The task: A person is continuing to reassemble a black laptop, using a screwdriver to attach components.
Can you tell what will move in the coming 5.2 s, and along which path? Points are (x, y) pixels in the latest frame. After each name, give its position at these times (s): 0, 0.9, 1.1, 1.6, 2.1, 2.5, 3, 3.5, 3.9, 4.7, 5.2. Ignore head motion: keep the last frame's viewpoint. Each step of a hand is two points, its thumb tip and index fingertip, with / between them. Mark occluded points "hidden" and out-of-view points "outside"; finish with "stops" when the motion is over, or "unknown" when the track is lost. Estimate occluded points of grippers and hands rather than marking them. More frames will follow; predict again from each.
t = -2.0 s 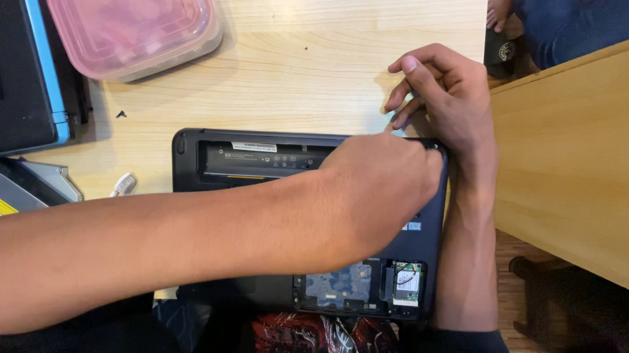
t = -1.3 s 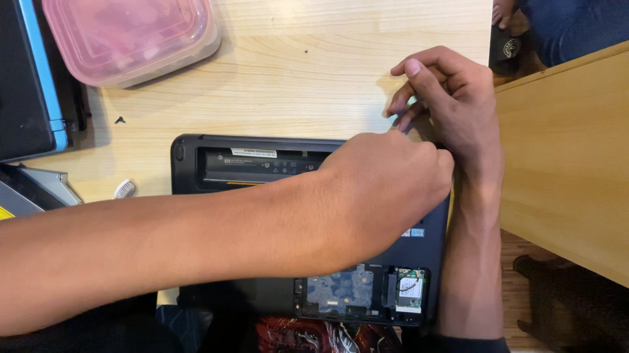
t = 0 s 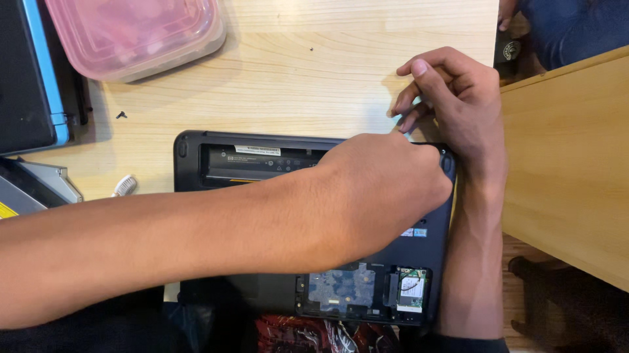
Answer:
left hand: (391, 201)/(401, 207) (380, 205)/(390, 218) (374, 210)/(391, 221) (399, 204)/(406, 214) (376, 200)/(389, 216) (317, 191)/(348, 191) (317, 204)/(367, 191) (311, 203)/(356, 189) (321, 201)/(366, 186) (322, 207)/(366, 185) (317, 213)/(362, 189)

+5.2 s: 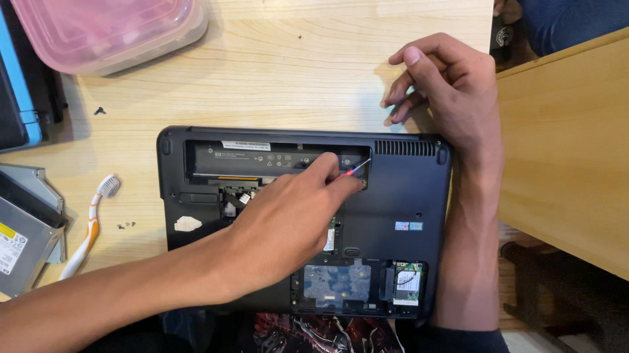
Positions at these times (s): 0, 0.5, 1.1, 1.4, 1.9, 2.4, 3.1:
small red screwdriver: (351, 172) (342, 167) (332, 161) (335, 150) (362, 144) (277, 6) (177, 178)
tiny silver screw: hidden hidden (359, 141) (375, 138) (395, 129) outside (284, 48)
left hand: (308, 211)/(353, 185) (321, 198)/(352, 181) (296, 207)/(331, 185) (333, 153)/(325, 164) (359, 158)/(343, 166) (278, 39)/(283, 45) (118, 188)/(168, 167)

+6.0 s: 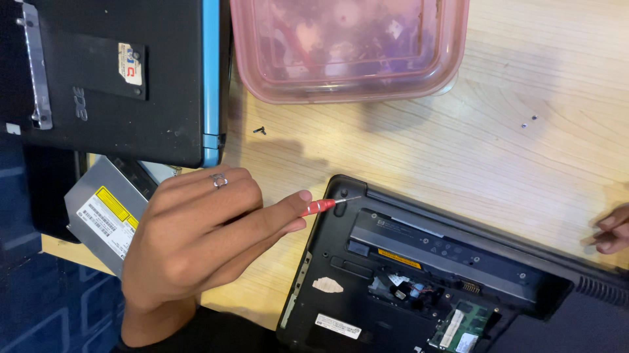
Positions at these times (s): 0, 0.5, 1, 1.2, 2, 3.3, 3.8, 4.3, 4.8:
left hand: (302, 212)/(302, 196) (304, 230)/(298, 217) (282, 225)/(306, 255) (300, 238)/(328, 279) (298, 207)/(324, 215) (279, 225)/(326, 235) (304, 215)/(350, 222) (340, 214)/(365, 199) (318, 208)/(341, 218)

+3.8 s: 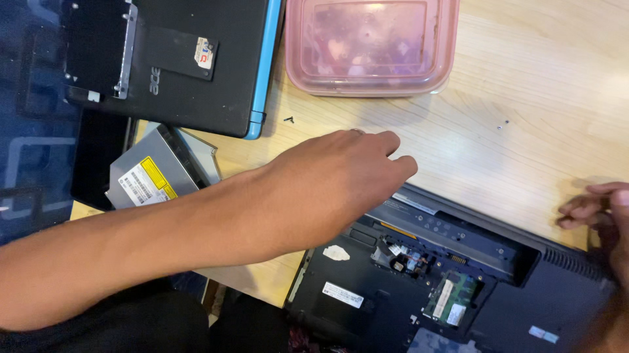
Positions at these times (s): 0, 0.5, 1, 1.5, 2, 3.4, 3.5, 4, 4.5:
small red screwdriver: hidden hidden hidden hidden hidden (401, 135) (374, 152) (349, 178) (332, 192)
black laptop with open underside: (450, 294) (450, 294) (450, 294) (450, 294) (450, 294) (450, 294) (450, 294) (440, 287) (441, 272)
left hand: (334, 185)/(373, 190) (361, 190)/(383, 178) (344, 183)/(363, 191) (337, 184)/(357, 197) (379, 184)/(378, 203) (340, 163)/(365, 140) (372, 160)/(351, 165) (356, 187)/(347, 181) (348, 207)/(355, 178)
right hand: (621, 193)/(589, 190) (357, 222)/(371, 209) (370, 205)/(375, 202) (368, 210)/(373, 199) (368, 208)/(379, 210) (371, 212)/(363, 186) (371, 212)/(363, 187) (543, 261)/(533, 215) outside/(563, 335)

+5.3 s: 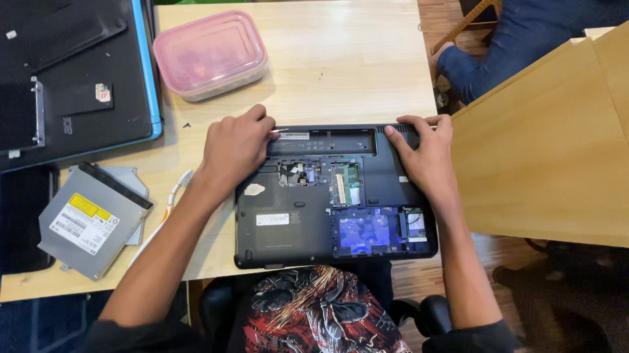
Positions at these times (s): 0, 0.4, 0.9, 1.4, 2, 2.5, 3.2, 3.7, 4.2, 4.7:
small red screwdriver: (273, 132) (270, 141) (266, 145) (268, 142) (269, 140) (262, 134) (257, 134) (254, 129) (280, 153) (309, 179)
left hand: (270, 132)/(269, 131) (275, 132)/(275, 129) (277, 132)/(276, 130) (275, 133)/(273, 128) (276, 131)/(271, 128) (269, 137)/(261, 131) (272, 137)/(255, 131) (260, 136)/(241, 131) (273, 172)/(265, 163) (327, 176)/(305, 179)
right hand: (386, 132)/(399, 122) (388, 128)/(402, 124) (388, 126)/(399, 122) (360, 131)/(355, 128) (361, 128)/(357, 125) (360, 132)/(358, 127) (366, 132)/(376, 127) (397, 130)/(412, 121) (393, 194)/(427, 143) (395, 208)/(424, 164)

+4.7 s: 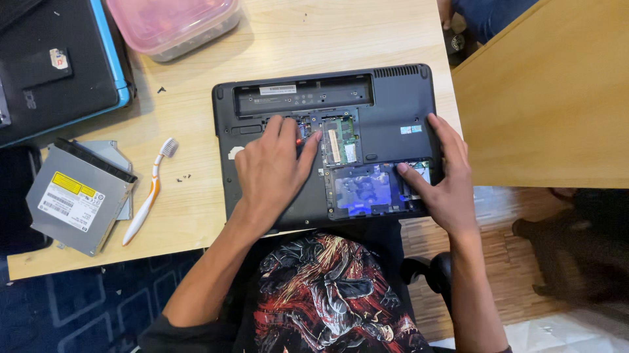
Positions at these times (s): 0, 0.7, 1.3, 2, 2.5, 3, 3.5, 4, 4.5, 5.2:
small red screwdriver: (300, 141) (294, 142) (291, 141) (251, 175) (233, 197) (249, 178) (263, 160) (261, 159) (262, 162) hidden
left hand: (319, 136)/(296, 142) (314, 136)/(294, 144) (307, 136)/(291, 142) (262, 158)/(266, 151) (243, 171)/(246, 160) (254, 155)/(265, 138) (274, 140)/(268, 146) (270, 136)/(262, 152) (269, 135)/(263, 152) (304, 169)/(314, 149)
right hand: (398, 167)/(431, 114) (409, 156)/(427, 113) (417, 153)/(429, 113) (412, 204)/(443, 149) (410, 215)/(435, 157) (415, 208)/(434, 159) (414, 205)/(433, 162) (414, 206)/(433, 163) (415, 205)/(433, 163) (405, 196)/(420, 155)

